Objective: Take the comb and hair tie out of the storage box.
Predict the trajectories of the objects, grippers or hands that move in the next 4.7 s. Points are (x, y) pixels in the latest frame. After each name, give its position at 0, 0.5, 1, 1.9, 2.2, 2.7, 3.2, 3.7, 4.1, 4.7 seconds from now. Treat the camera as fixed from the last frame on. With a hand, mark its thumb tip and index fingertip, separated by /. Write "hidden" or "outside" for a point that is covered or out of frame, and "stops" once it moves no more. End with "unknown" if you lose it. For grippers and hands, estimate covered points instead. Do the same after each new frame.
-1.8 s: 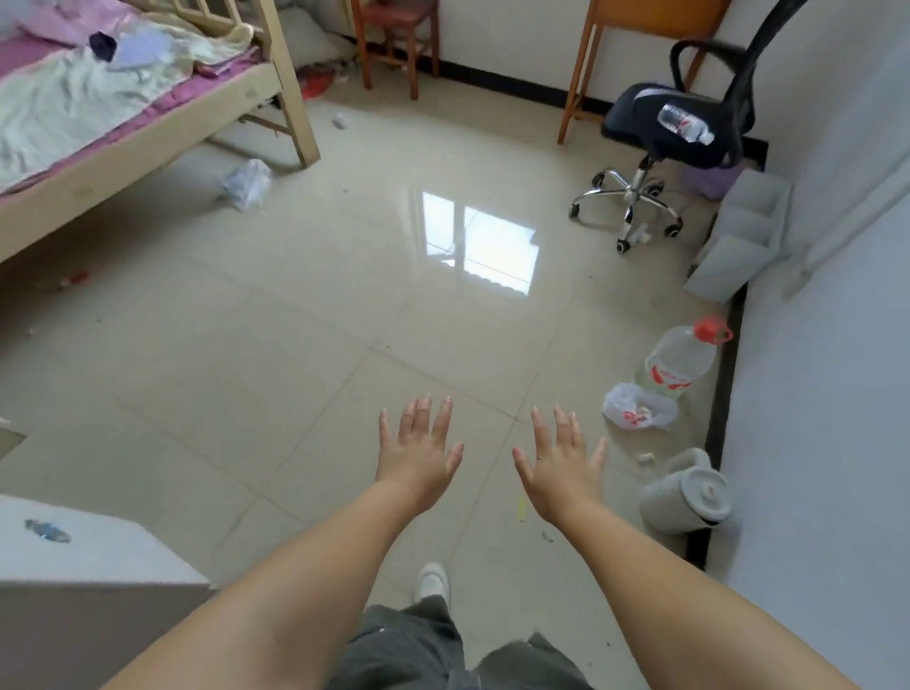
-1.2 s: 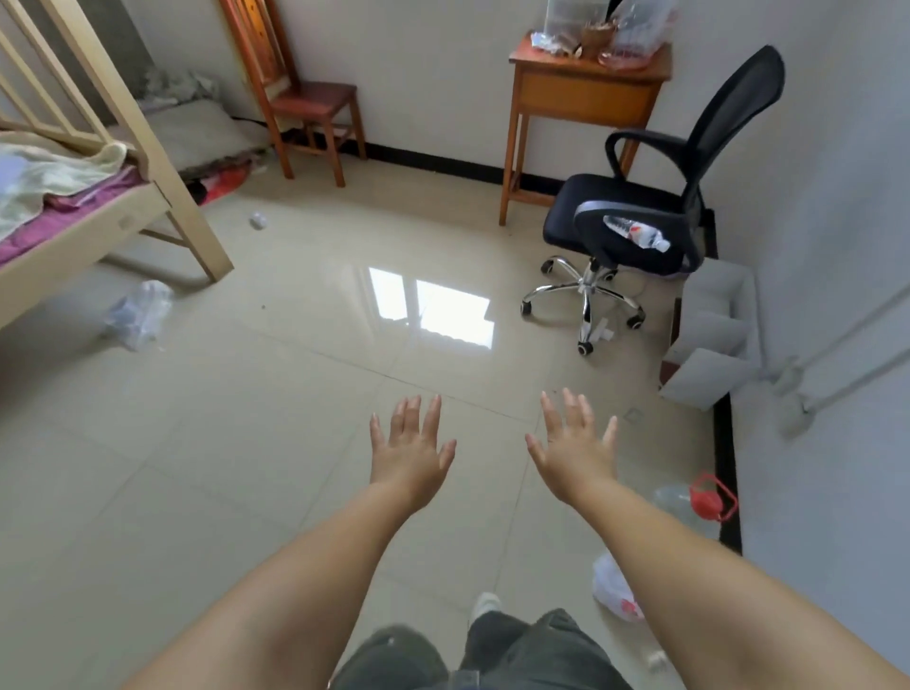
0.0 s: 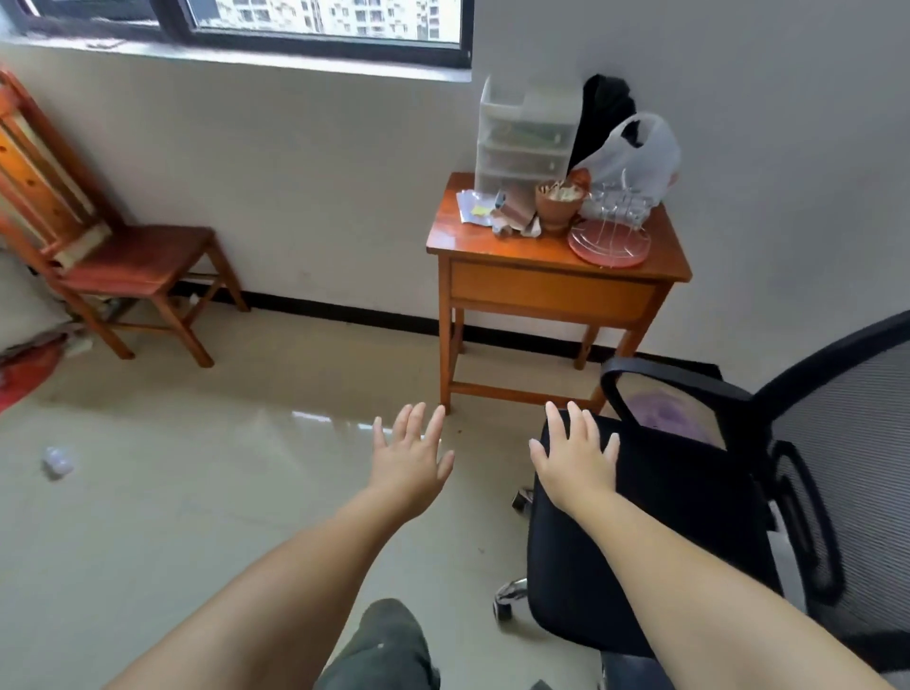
teal wide-tooth comb: hidden hidden hidden (521, 143) (521, 143) (522, 170) (520, 167) (529, 158) (532, 155) (378, 172)
thin teal tail comb: hidden hidden hidden (527, 153) (519, 147) (521, 152) (523, 156) (526, 160) (529, 158) (375, 176)
beige hair tie with yellow charm: hidden hidden hidden (497, 134) (497, 134) (506, 154) (512, 158) (513, 163) (507, 139) (332, 159)
translucent plastic drawer: (526, 135) (526, 135) (529, 140) (528, 163) (526, 171) stops
left hand: (449, 443)/(436, 401) (448, 232)/(443, 211) (481, 118)/(482, 103) (481, 118)/(486, 104) (502, 141)/(501, 142) (498, 157)/(498, 155) (500, 162)/(501, 160) (503, 169)/(499, 170) (504, 155)/(503, 149) (328, 175)/(331, 166)
right hand: (536, 436)/(552, 400) (502, 235)/(520, 223) (529, 152)/(528, 151) (523, 179)/(518, 173) (538, 136)/(532, 139) (532, 167)/(537, 160) (535, 159)/(534, 163) (543, 152)/(541, 156) (544, 147)/(541, 154) (395, 166)/(387, 172)

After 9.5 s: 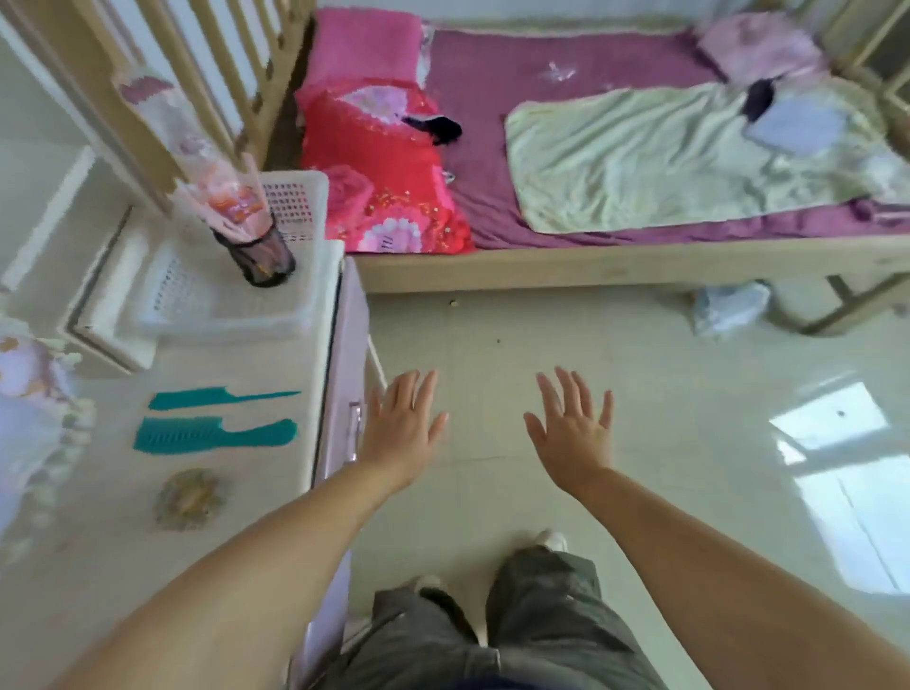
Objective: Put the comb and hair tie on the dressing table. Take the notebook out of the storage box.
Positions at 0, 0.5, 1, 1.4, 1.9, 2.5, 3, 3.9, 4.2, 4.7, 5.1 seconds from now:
left hand: (442, 413)/(428, 371) outside outside outside outside outside outside outside outside outside outside
right hand: (529, 413)/(541, 377) outside outside outside outside outside outside unknown

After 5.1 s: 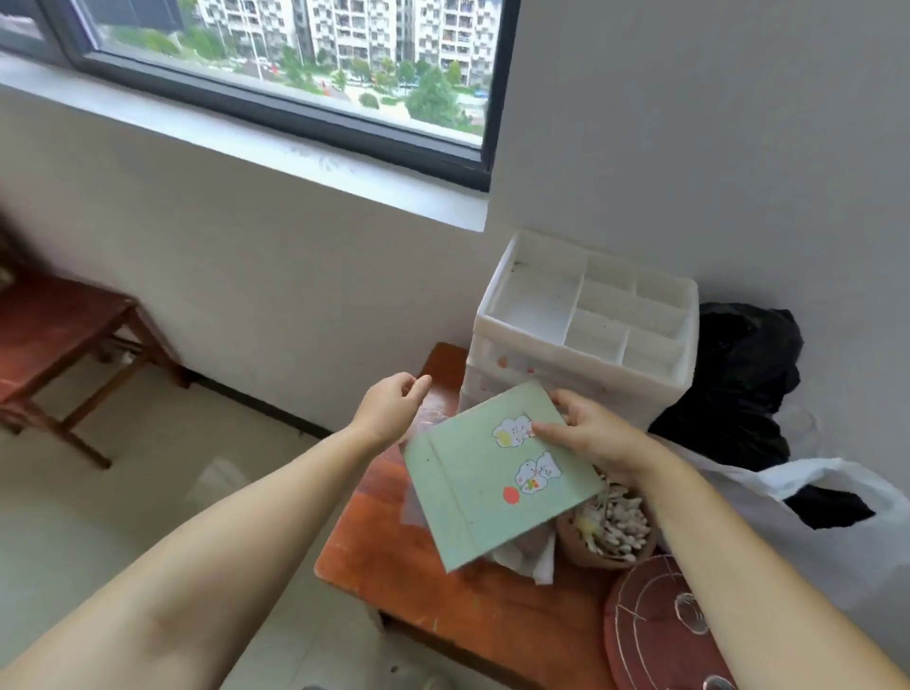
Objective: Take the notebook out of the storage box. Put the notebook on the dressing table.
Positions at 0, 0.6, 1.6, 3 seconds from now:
green notebook with cartoon rabbits: (500, 471) outside hidden hidden
left hand: (425, 376)/(420, 401) outside unknown
right hand: (530, 427)/(528, 410) outside unknown

